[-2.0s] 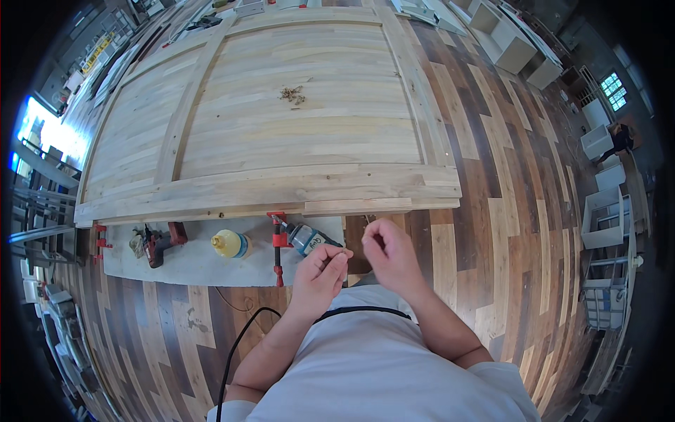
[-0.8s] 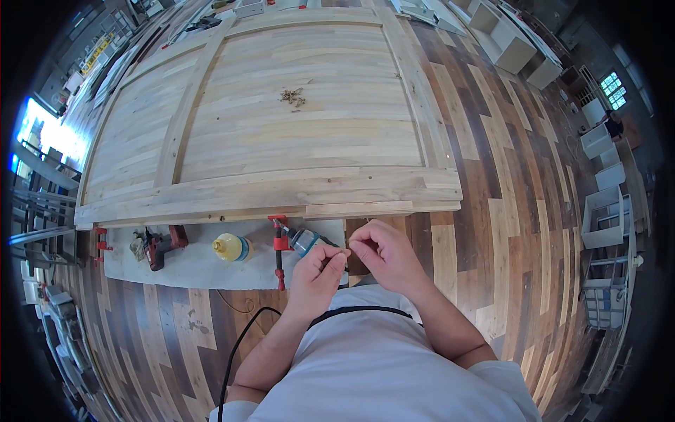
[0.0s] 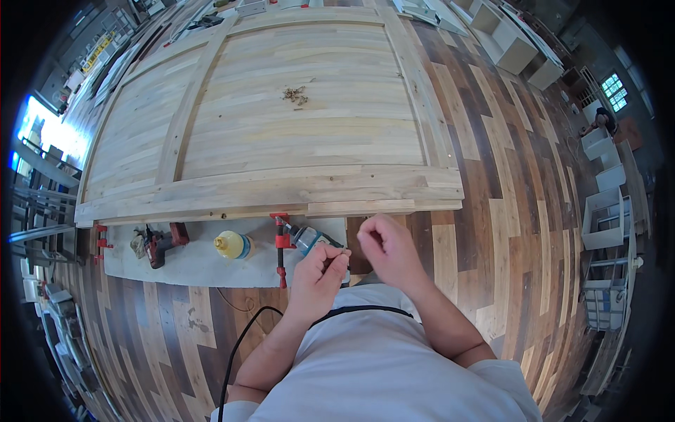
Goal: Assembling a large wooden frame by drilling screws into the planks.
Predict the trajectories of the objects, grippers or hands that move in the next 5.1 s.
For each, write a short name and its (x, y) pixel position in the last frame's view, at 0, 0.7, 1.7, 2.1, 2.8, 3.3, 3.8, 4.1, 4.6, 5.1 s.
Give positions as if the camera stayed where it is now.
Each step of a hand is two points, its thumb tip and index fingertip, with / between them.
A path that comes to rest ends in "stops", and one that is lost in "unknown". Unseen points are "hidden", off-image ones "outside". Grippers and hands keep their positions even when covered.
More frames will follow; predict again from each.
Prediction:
blue cordless impact driver: (309, 241) (319, 252) (414, 257) (386, 257) (286, 193) (272, 194) (230, 176) (227, 178) (227, 183) (232, 182)
small brass screw: (346, 252) hidden (345, 261) (324, 237) (278, 199) (261, 194) (250, 192) (258, 195) (262, 197) (264, 198)
left hand: (344, 257)/(342, 257) (289, 291)/(297, 283) (330, 261)/(334, 257) (312, 235)/(320, 234) (274, 199)/(282, 195) (262, 206)/(268, 206) (260, 169)/(254, 161) (256, 175)/(253, 166) stops
right hand: (366, 236)/(369, 236) (334, 274)/(333, 237) (409, 284)/(395, 259) (377, 271)/(366, 242) (291, 215)/(298, 204) (279, 216)/(286, 204) (266, 197)/(270, 187) (271, 200)/(274, 191) (275, 200)/(276, 191) (280, 200)/(281, 191)

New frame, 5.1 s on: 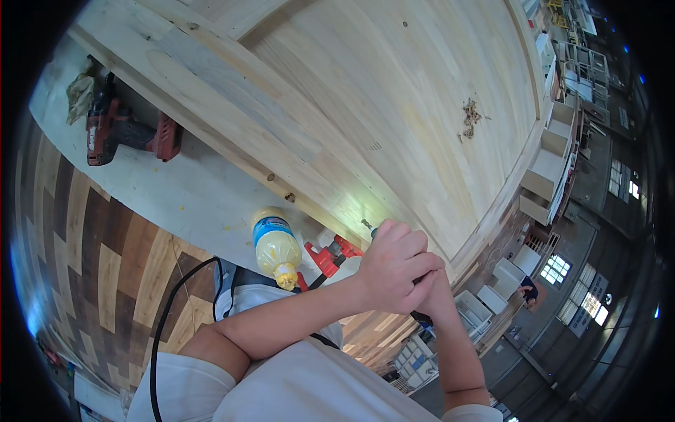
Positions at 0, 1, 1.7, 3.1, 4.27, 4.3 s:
blue cordless impact driver: (411, 276) (416, 268) (452, 311) (278, 407) (253, 413) (264, 410)
yellow glue bottle with blue label: (276, 247) (276, 247) (277, 250) (260, 259) stops
small brass screw: hidden hidden hidden (187, 306) (165, 286) (178, 263)
left hand: (428, 275)/(436, 266) (431, 278)/(438, 263) (282, 254)/(267, 217) (175, 290)/(181, 285) (146, 270)/(160, 277) (163, 245)/(179, 258)
right hand: (397, 276)/(401, 260) (403, 269)/(405, 252) (425, 318)/(441, 292) (263, 418)/(269, 388) outside/(248, 375) outside/(262, 371)

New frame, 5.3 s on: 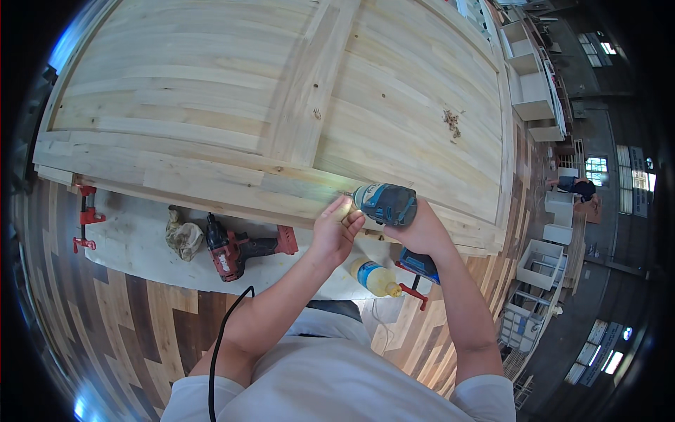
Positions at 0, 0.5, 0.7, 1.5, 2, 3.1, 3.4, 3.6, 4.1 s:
blue cordless impact driver: (388, 206) (398, 199) (405, 205) (407, 210) (407, 203) (410, 197) (392, 186) (402, 186) (477, 312)
left hand: (346, 198)/(351, 198) (402, 193)/(399, 179) (400, 188)/(395, 177) (389, 195)/(382, 180) (388, 191)/(382, 179) (388, 189)/(382, 175) (387, 186)/(382, 171) (351, 161)/(354, 150) (441, 129)/(447, 124)
right hand: (388, 232)/(385, 208) (384, 224)/(387, 211) (389, 226)/(391, 209) (383, 218)/(383, 204) (384, 216)/(386, 204) (387, 212)/(386, 199) (381, 213)/(380, 196) (412, 216)/(410, 196) (467, 316)/(479, 302)

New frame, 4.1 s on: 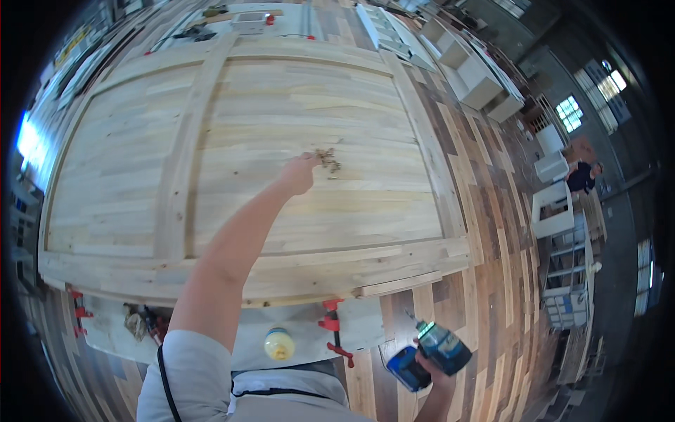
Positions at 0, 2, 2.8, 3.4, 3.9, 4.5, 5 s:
blue cordless impact driver: (441, 348) (454, 341) (371, 261) stops
handful of brass screws: (321, 158) (315, 206) stops
left hand: (311, 172)/(319, 163) (235, 411)/(234, 404) outside outside outside outside outside
right hand: (417, 360)/(431, 340) (433, 344)/(429, 327) (374, 244)/(378, 221) (363, 252)/(369, 231) (366, 388)/(365, 387) (342, 421)/(337, 421) outside

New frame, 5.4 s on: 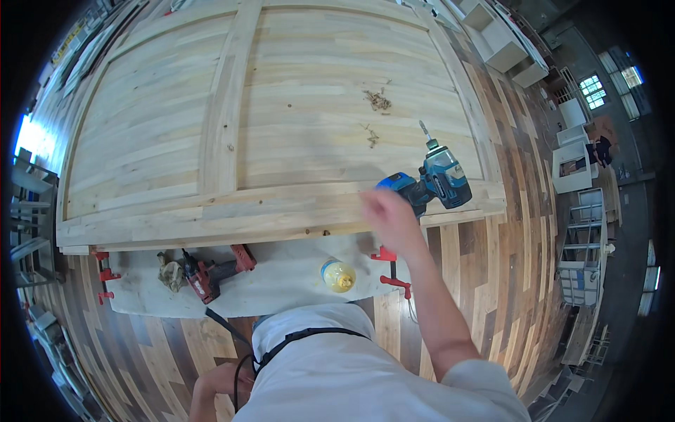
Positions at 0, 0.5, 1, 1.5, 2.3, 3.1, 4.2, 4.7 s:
blue cordless impact driver: (438, 180) (438, 180) (438, 180) (438, 180) (438, 180) (438, 180) (450, 193) (214, 326)
handful of brass screws: (371, 136) (375, 132) (384, 147) (342, 201) (247, 328) (303, 329) (201, 361) (129, 315)
left hand: (251, 386)/(256, 383) (214, 359)/(212, 343) (188, 314)/(189, 302) (217, 230)/(238, 228) (237, 312)/(245, 314) (290, 313)/(306, 305) (202, 359)/(202, 357) (124, 311)/(124, 308)
right hand: (371, 211)/(369, 199) (375, 140)/(373, 136) (382, 144)/(381, 144) (230, 250)/(223, 239) (373, 127)/(372, 127) (304, 330)/(306, 334) (413, 195)/(425, 165) (196, 346)/(186, 308)

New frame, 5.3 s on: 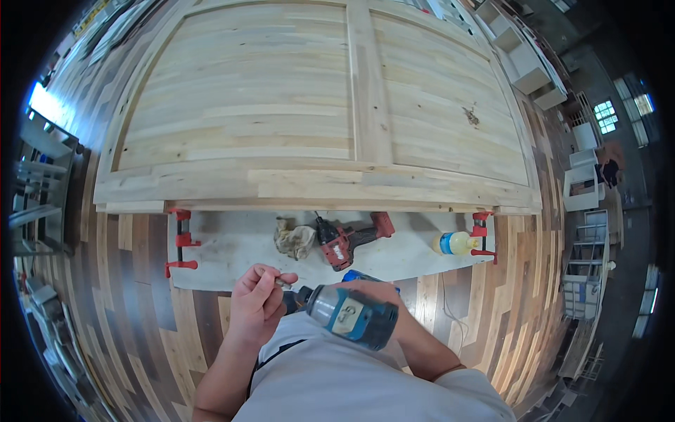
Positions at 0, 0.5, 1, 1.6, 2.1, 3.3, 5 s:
blue cordless impact driver: (351, 315) (341, 261) (300, 199) (285, 186) (282, 186) (285, 185) (270, 361)
handful of brass screws: (280, 282) (292, 221) hidden hidden hidden hidden (213, 321)
left hand: (266, 272)/(273, 275) (280, 218)/(294, 213) (268, 190)/(280, 188) (261, 174)/(257, 156) (261, 152)/(258, 147) (254, 165)/(253, 155) (204, 316)/(211, 310)
right hand: (344, 327)/(333, 287) (322, 281)/(324, 256) (286, 214)/(294, 200) (274, 208)/(283, 195) (272, 193)/(277, 181) (278, 194)/(286, 189) (255, 379)/(258, 349)

